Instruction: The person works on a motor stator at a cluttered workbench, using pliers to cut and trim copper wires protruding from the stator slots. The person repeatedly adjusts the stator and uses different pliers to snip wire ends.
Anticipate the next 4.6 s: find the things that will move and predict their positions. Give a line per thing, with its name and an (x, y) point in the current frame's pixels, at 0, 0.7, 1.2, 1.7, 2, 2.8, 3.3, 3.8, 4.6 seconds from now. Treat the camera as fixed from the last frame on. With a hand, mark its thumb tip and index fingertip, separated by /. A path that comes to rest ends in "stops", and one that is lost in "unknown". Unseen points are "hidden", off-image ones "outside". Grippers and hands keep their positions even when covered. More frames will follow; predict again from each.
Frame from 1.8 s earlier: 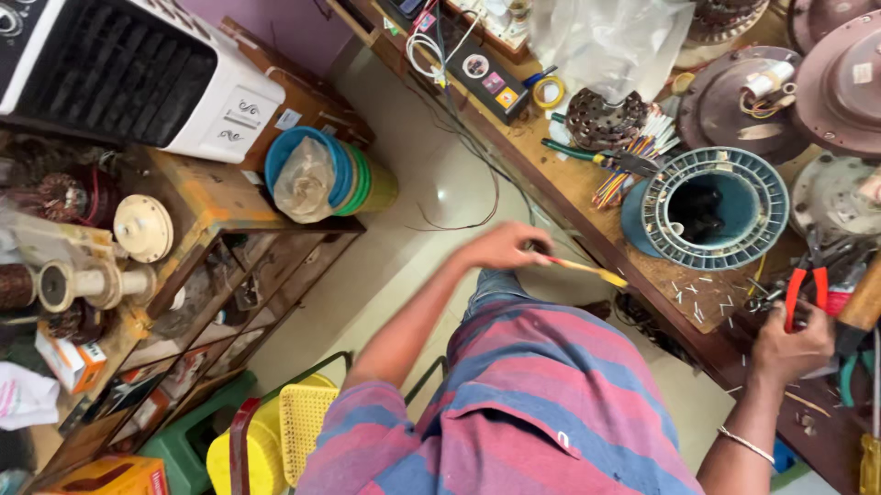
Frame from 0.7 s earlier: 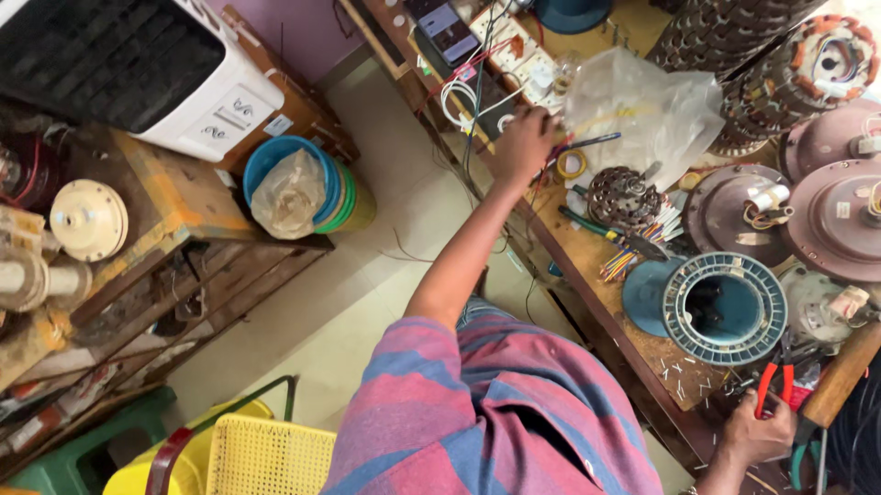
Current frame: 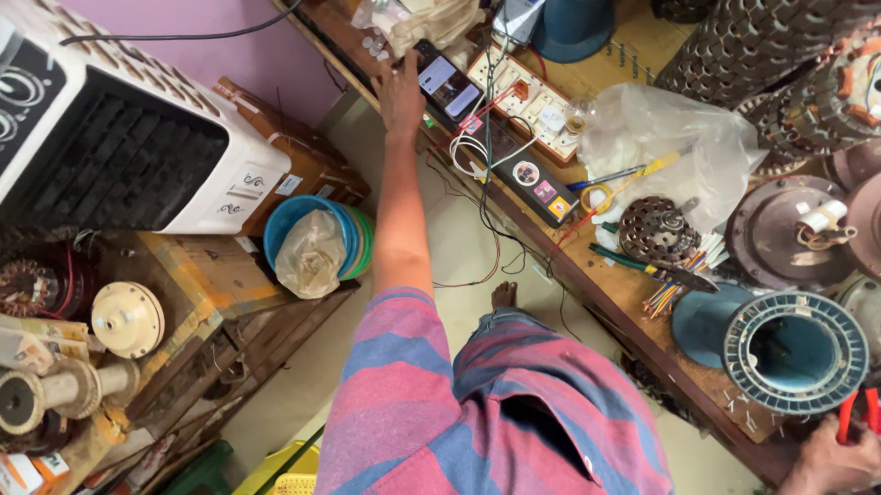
red-handled cutting pliers: (860, 404) outside outside outside outside stops
red and white plastic packet: (834, 466) (834, 466) (834, 466) (834, 466) (834, 466) (834, 466) (834, 466) (834, 466) (762, 442)
left hand: (403, 81)/(407, 45) (614, 306)/(612, 284) (682, 412)/(666, 381) (654, 388)/(648, 378) (595, 352)/(591, 354) (576, 371)/(570, 355) (630, 341)/(624, 337) (607, 381)/(609, 371) (657, 437)/(651, 433)
right hand: (828, 414)/(841, 410) (880, 440)/outside outside outside outside outside/(810, 494) outside outside/(742, 492) (742, 460)/(731, 458)

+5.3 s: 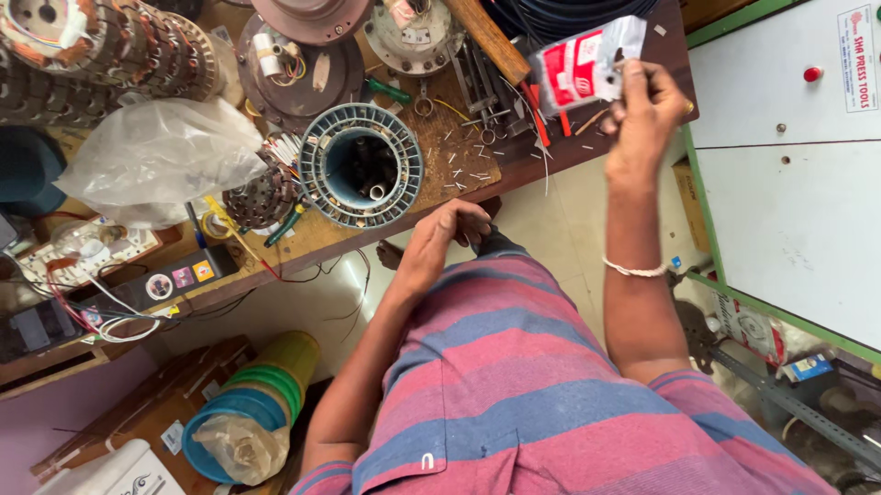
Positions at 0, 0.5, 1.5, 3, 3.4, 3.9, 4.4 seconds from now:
red and white plastic packet: (584, 67) (644, 235) (771, 265) outside stops
left hand: (450, 211)/(484, 219) (526, 231)/(529, 201) (642, 240)/(640, 237) (566, 188)/(566, 191) (507, 230)/(500, 225) (485, 284)/(480, 282) (451, 275)/(453, 268)
right hand: (630, 68)/(622, 77) (571, 243)/(578, 235) (797, 233)/(792, 228) (669, 198)/(658, 192) (647, 273)/(644, 278) (702, 183)/(693, 180) (572, 168)/(565, 170)

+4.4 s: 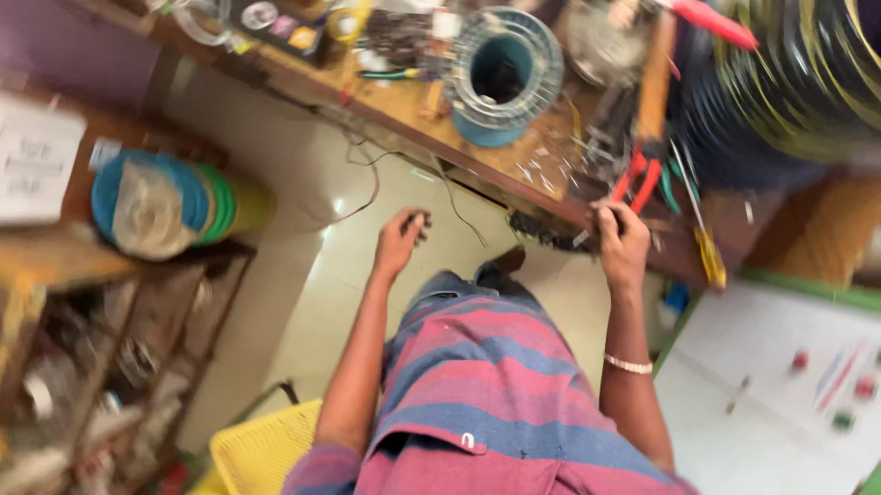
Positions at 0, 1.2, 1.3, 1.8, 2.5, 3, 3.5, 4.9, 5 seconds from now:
red-handled cutting pliers: (640, 172) (640, 172) (640, 172) (640, 172) (706, 164) (704, 160) hidden (686, 298) (684, 308)
copper-wound motor stator with shaft: (399, 39) outside outside (560, 41) (640, 74) stops
metal bearing puller: (606, 140) (606, 140) (606, 140) (606, 140) (606, 140) (665, 111) (629, 148) (650, 130) (643, 144)
left hand: (419, 217)/(425, 216) outside outside (570, 14)/(579, 0) (642, 147)/(650, 171) (689, 128)/(684, 67) (666, 131)/(656, 140) (678, 167)/(663, 142) (676, 177)/(659, 166)
right hand: (606, 211)/(597, 210) (617, 154)/(608, 151) (621, 157)/(613, 153) (668, 214)/(660, 217) (701, 167)/(738, 162) (678, 166)/(746, 146) (713, 169)/(758, 143) (766, 268)/(709, 240) (761, 277)/(707, 250)

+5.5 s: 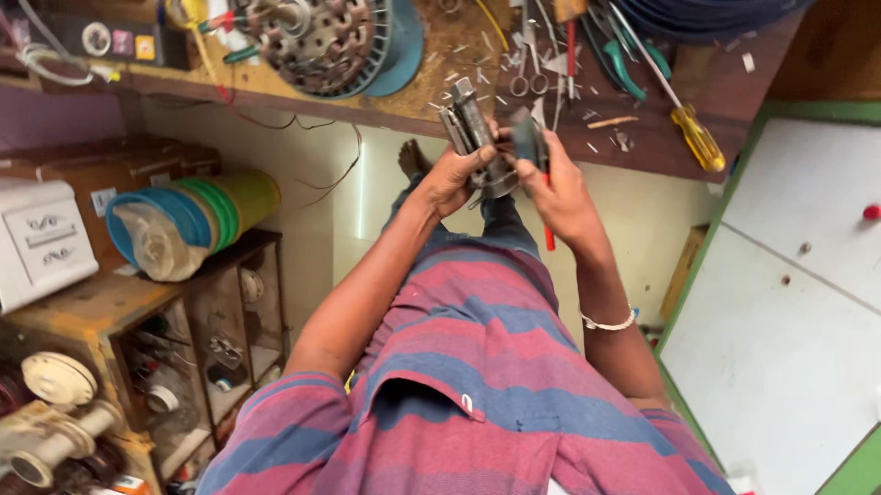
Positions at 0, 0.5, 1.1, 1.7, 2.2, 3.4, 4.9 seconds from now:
red-handled cutting pliers: (546, 206) (531, 146) (631, 61) outside outside outside outside
metal bearing puller: (472, 131) (399, 180) (386, 129) hidden hidden hidden hidden
flat blue-grey block: (527, 143) (388, 152) (381, 109) hidden hidden hidden hidden
left hand: (489, 153)/(494, 130) (406, 181)/(408, 145) (382, 138)/(396, 130) (114, 161)/(120, 162) (216, 263)/(219, 262) outside (441, 35)/(443, 6)
right hand: (522, 158)/(526, 124) (499, 108)/(513, 102) (542, 250)/(560, 249) (422, 313)/(438, 308) (401, 295)/(413, 282) (651, 243)/(646, 236) outside

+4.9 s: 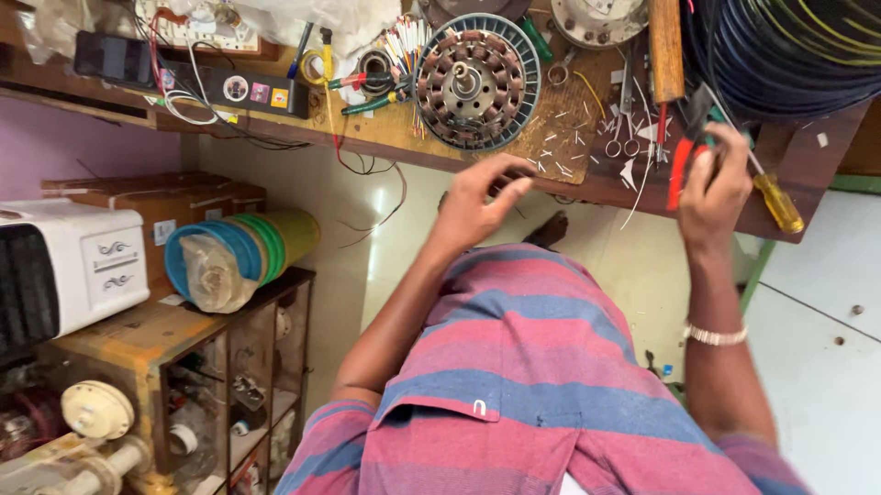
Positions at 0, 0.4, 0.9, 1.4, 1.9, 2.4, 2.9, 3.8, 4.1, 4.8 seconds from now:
red-handled cutting pliers: (691, 144) (586, 187) (550, 197) (514, 181) (504, 181) (500, 164) (483, 167) (485, 174) (517, 177) (500, 173)
copper-wound motor stator with shaft: (471, 84) (471, 84) (471, 84) (470, 87) (477, 78) (483, 82) (446, 85) (423, 94) (448, 84) (434, 88)
left hand: (530, 186)/(532, 167) (547, 191)/(552, 196) (485, 184)/(484, 171) (494, 79)/(479, 45) (499, 52)/(495, 31) (510, 75)/(500, 17) (475, 87)/(465, 28) (425, 137)/(400, 82) (472, 67)/(460, 32) (436, 106)/(413, 56)
right hand: (704, 153)/(705, 137) (575, 191)/(592, 173) (559, 222)/(557, 192) (533, 194)/(525, 173) (528, 197)/(519, 177) (515, 168)/(510, 168) (496, 185)/(491, 179) (458, 197)/(462, 205) (493, 190)/(499, 182) (504, 191)/(500, 173)

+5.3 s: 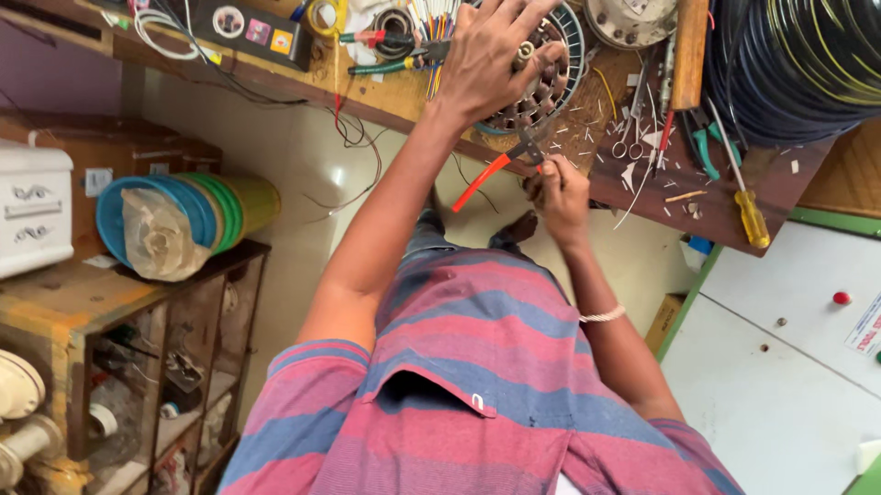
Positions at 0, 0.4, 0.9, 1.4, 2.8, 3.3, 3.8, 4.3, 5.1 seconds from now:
red-handled cutting pliers: (523, 151) (520, 147) (522, 150) (513, 163) (538, 171) (544, 152) (527, 148) (512, 163) (529, 166)
left hand: (553, 50)/(547, 7) (566, 40)/outside (492, 197)/(472, 200) (505, 176)/(477, 178) (528, 90)/(530, 40) (568, 44)/(563, 21) (560, 53)/(565, 13) (553, 71)/(539, 16) (546, 109)/(534, 43)
right hand: (550, 159)/(536, 157) (534, 169)/(535, 158) (540, 174)/(530, 164) (502, 183)/(491, 190) (566, 187)/(554, 177) (576, 165)/(559, 157) (547, 146)/(537, 138) (540, 179)/(541, 166) (518, 192)/(500, 199)

